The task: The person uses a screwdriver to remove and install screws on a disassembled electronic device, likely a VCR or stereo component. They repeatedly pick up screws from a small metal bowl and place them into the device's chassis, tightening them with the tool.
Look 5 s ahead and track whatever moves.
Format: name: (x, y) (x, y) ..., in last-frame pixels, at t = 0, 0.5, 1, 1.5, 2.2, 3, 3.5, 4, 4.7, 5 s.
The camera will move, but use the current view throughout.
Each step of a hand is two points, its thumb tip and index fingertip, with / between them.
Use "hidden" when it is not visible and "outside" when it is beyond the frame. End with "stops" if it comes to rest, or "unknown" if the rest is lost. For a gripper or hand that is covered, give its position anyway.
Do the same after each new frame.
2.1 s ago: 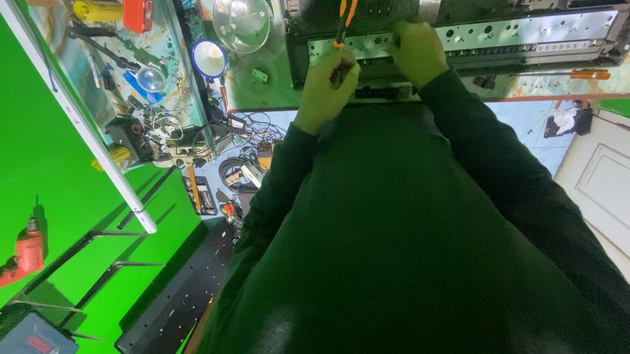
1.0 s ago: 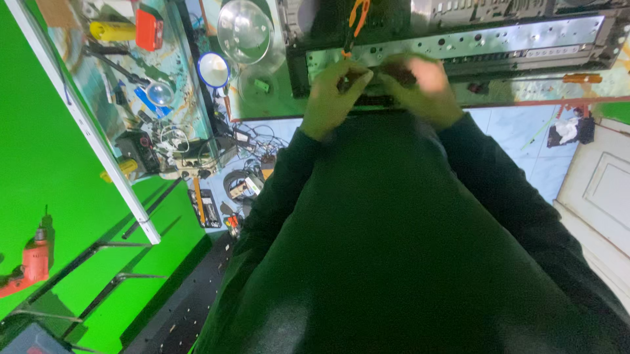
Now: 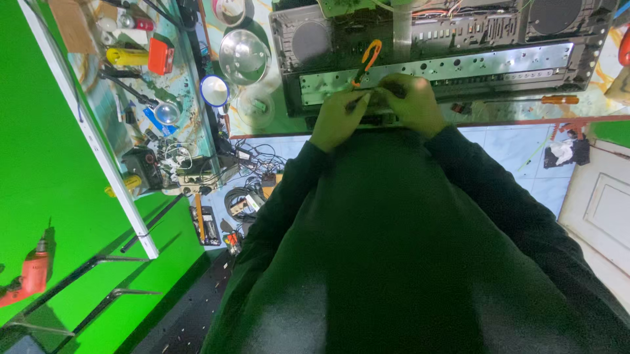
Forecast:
orange and black screwdriver: (359, 76) (348, 60) (350, 54) (351, 52) (351, 55) (360, 53) (435, 82) (488, 116) (454, 112) (439, 112)
left hand: (368, 95)/(369, 86) (358, 87)/(357, 81) (361, 82)/(355, 77) (362, 79)/(356, 76) (364, 78)/(355, 78) (362, 82)/(358, 78) (370, 112)/(376, 94) (383, 104)/(392, 83) (372, 89)/(365, 72) (370, 85)/(367, 73)
right hand: (383, 89)/(383, 81) (373, 80)/(372, 74) (372, 78)/(369, 71) (374, 78)/(373, 72) (371, 75)/(373, 70) (379, 80)/(376, 66) (404, 99)/(402, 92) (408, 107)/(406, 98) (391, 93)/(390, 86) (382, 92)/(385, 86)

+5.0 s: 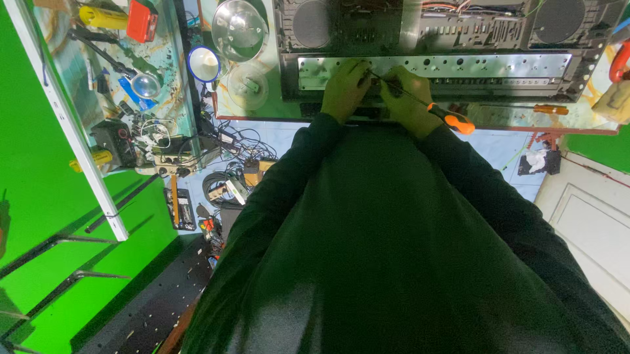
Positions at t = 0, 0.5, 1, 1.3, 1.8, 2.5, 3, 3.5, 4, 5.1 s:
orange and black screwdriver: (437, 111) (431, 110) (433, 105) (433, 100) (430, 101) (427, 100) (407, 91) (399, 101) (378, 108) (379, 96)
left hand: (369, 77)/(367, 64) (368, 76)/(368, 66) (367, 76)/(367, 65) (367, 75)/(366, 65) (368, 74)/(366, 66) (369, 74)/(368, 65) (369, 74)/(367, 63) (366, 75)/(366, 64) (353, 96)/(354, 67) (367, 96)/(377, 80)
right hand: (382, 85)/(386, 79) (381, 81)/(384, 75) (381, 80)/(384, 75) (380, 80)/(384, 78) (381, 79)/(385, 73) (378, 77)/(383, 72) (375, 77)/(379, 75) (377, 87)/(377, 74) (374, 94)/(371, 81) (404, 111)/(392, 82)

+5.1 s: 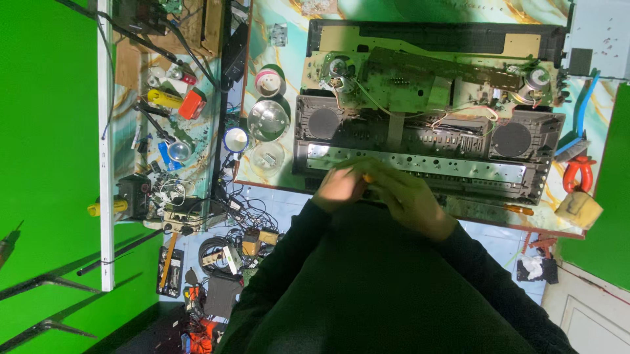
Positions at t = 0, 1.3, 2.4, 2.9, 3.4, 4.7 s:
orange and black screwdriver: (366, 178) (369, 172) (376, 151) (372, 164) stops
left hand: (359, 179)/(367, 167) (363, 177)/(362, 167) (371, 158)/(375, 150) (363, 169)/(367, 156) (361, 163)/(367, 150) (360, 167)/(366, 160)
right hand: (381, 188)/(371, 165) (368, 180)/(368, 164) (379, 155)/(376, 145) (369, 172)/(369, 158) (362, 168)/(364, 162) (366, 167)/(366, 167)

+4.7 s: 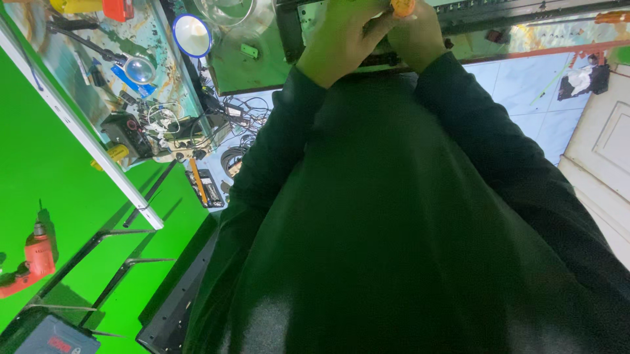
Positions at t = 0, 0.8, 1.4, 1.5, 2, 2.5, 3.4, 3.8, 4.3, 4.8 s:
orange and black screwdriver: (402, 7) (386, 17) (377, 18) (380, 18) (445, 84) (446, 69) (449, 63) (431, 51) (434, 43) (414, 49)
left hand: (394, 24)/(401, 7) (388, 25)/(391, 6) (379, 25)/(382, 5) (382, 24)/(386, 6) (432, 86)/(448, 46) (383, 19)/outside (383, 15)/outside (383, 18)/outside (427, 62)/(434, 17) (410, 55)/(426, 13)
right hand: (390, 16)/(390, 16) (388, 20)/(390, 19) (389, 21)/(391, 11) (388, 20)/(391, 10) (405, 37)/(408, 27) (403, 36)/(406, 22) (405, 29)/(407, 20) (402, 38)/(402, 35) (385, 37)/(387, 41) (441, 76)/(451, 70)

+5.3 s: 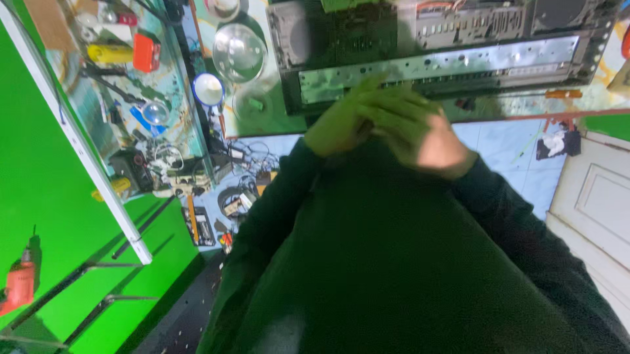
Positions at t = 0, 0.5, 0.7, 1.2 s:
orange and black screwdriver: (385, 111) (381, 108) (381, 96) (385, 88)
left hand: (384, 126)/(404, 104) (381, 111)/(393, 89) (378, 104)/(389, 81) (387, 99)/(392, 72)
right hand: (379, 129)/(369, 112) (385, 107)/(378, 94) (377, 104)/(380, 86) (381, 93)/(380, 77)

